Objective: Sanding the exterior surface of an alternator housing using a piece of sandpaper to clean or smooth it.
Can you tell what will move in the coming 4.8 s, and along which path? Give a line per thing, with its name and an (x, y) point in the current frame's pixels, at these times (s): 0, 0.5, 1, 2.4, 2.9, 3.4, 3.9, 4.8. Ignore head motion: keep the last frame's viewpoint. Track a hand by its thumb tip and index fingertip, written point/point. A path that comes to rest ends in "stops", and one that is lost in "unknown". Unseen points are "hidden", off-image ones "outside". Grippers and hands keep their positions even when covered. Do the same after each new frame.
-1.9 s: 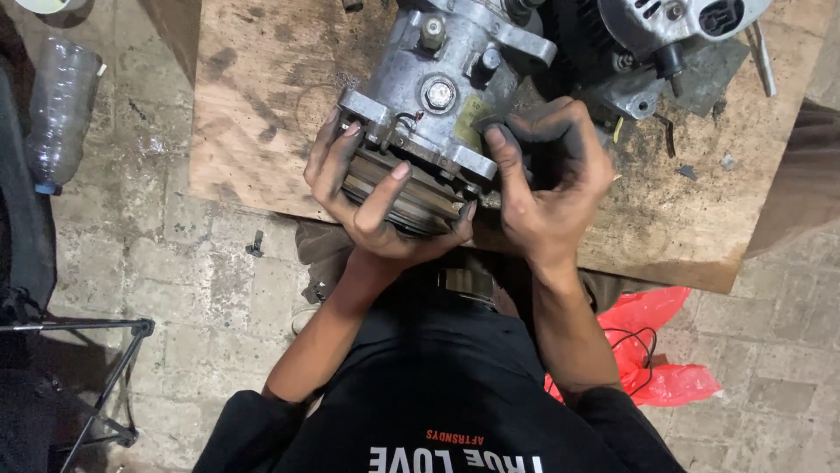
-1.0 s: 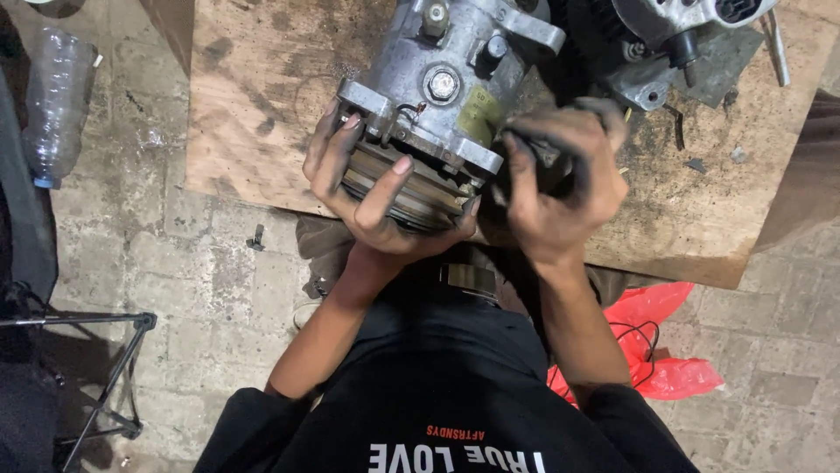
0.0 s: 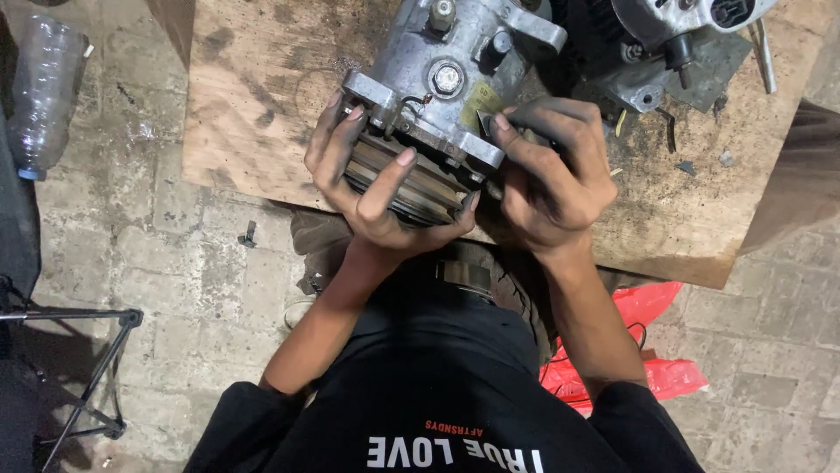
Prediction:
thin metal cutter blade: (487, 124) (485, 125) (489, 125) (506, 104) (488, 125) (489, 120) (484, 124) (485, 129)
left hand: (474, 180)/(406, 155) (476, 183)/(408, 156) (474, 188)/(409, 160) stops
right hand: (501, 141)/(495, 126) (502, 140)/(495, 131) (506, 132)/(501, 131) (513, 112)/(507, 106) (502, 158)/(492, 130) (505, 132)/(495, 125) (498, 147)/(487, 126) (505, 161)/(493, 132)

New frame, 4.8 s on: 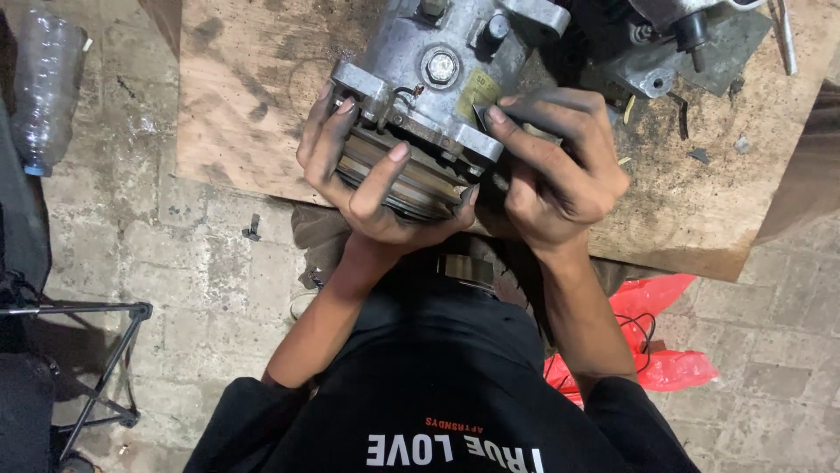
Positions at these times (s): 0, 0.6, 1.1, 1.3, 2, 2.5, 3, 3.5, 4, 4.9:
thin metal cutter blade: (482, 114) (487, 107) (500, 106) (499, 96) (488, 100) stops
right hand: (504, 148)/(490, 118) (502, 136)/(493, 109) (511, 111)/(538, 97) (507, 112)/(526, 107) (495, 109)/(509, 116) (498, 111)/(508, 121) (495, 112)/(508, 123) (493, 107)/(505, 118) (491, 100)/(504, 111) (495, 107)/(505, 114)

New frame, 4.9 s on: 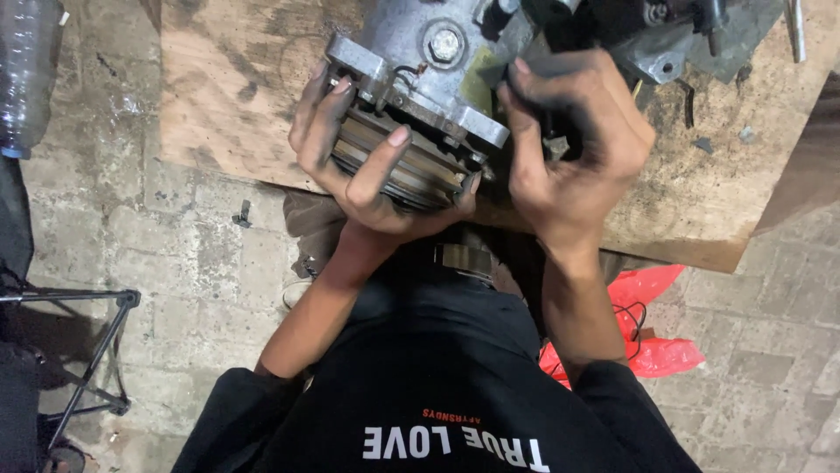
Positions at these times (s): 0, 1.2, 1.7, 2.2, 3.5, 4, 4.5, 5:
left hand: (477, 168)/(406, 134) (476, 169)/(404, 137) (479, 183)/(406, 135) (483, 186)/(404, 137) (443, 44)/outside (399, 38)/outside (400, 31)/outside (401, 32)/outside
right hand: (502, 85)/(514, 93) (505, 98)/(519, 103) (509, 91)/(525, 96) (513, 85)/(535, 82) (510, 92)/(542, 64) (499, 96)/(529, 106) stops

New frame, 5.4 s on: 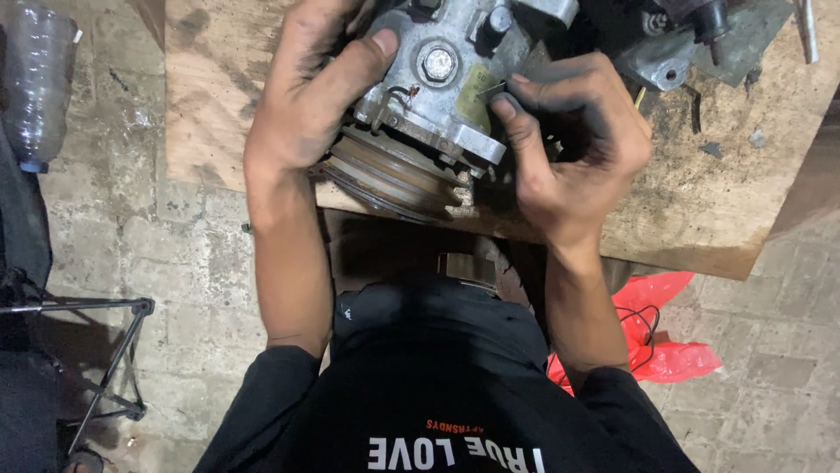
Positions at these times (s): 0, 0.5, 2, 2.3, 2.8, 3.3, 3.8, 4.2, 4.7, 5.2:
thin metal cutter blade: (493, 91) (487, 91) (557, 43) (507, 46) (513, 21) (578, 72) hidden hidden hidden (662, 107)
folded gray sandpaper: hidden hidden hidden (613, 88) (613, 88) (613, 88) (613, 88) (613, 88) (675, 96) (454, 124)
left hand: (386, 48)/outside (387, 50)/outside (396, 117)/(409, 64) (454, 111)/outside (404, 104)/outside (402, 95)/outside (418, 120)/(390, 33) (423, 133)/(405, 43) (417, 137)/(394, 54) (415, 141)/(398, 59)
right hand: (494, 97)/(524, 106) (487, 97)/(513, 106) (572, 66)/(596, 53) (534, 68)/(548, 44) (543, 26)/(547, 10) (596, 86)/(617, 69) (682, 104)/(704, 85) (608, 92)/(647, 50) (633, 106)/(668, 91) (442, 173)/(449, 125)

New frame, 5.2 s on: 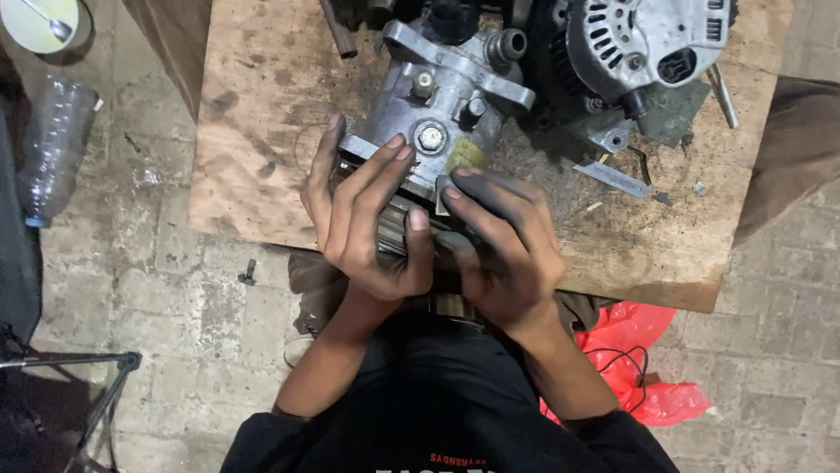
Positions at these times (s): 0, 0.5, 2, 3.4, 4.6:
folded gray sandpaper: (454, 194) (476, 213) (460, 189) (463, 170) (460, 174)
left hand: (423, 207)/(411, 150) (410, 208)/(406, 157) (405, 203)/(409, 157) stops
right hand: (444, 231)/(449, 195) (464, 242)/(463, 207) (408, 260)/(426, 189) (444, 216)/(428, 178) (450, 201)/(431, 183)

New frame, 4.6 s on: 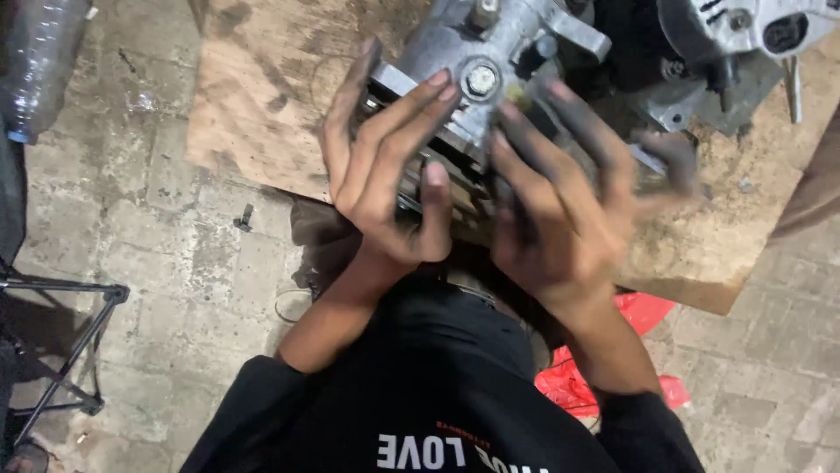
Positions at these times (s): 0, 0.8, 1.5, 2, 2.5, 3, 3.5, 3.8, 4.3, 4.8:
folded gray sandpaper: (525, 129) (531, 118) (560, 190) (521, 196) (524, 200) (523, 200) (560, 157) (563, 183) (531, 136) (530, 136)
left hand: (441, 158)/(456, 99) (441, 159)/(454, 97) (444, 164)/(461, 102) (446, 164)/(456, 101) (444, 165)/(455, 103) (446, 166)/(454, 103) (451, 167)/(461, 103) (444, 165)/(459, 102) (449, 165)/(476, 107) (446, 169)/(471, 103)
right hand: (498, 161)/(481, 136) (506, 170)/(486, 152) (577, 175)/(626, 155) (509, 202)/(521, 196) (520, 203)/(522, 194) (517, 210)/(526, 191) (566, 172)/(584, 159) (571, 194)/(592, 182) (507, 142)/(530, 132) (504, 138)/(539, 165)

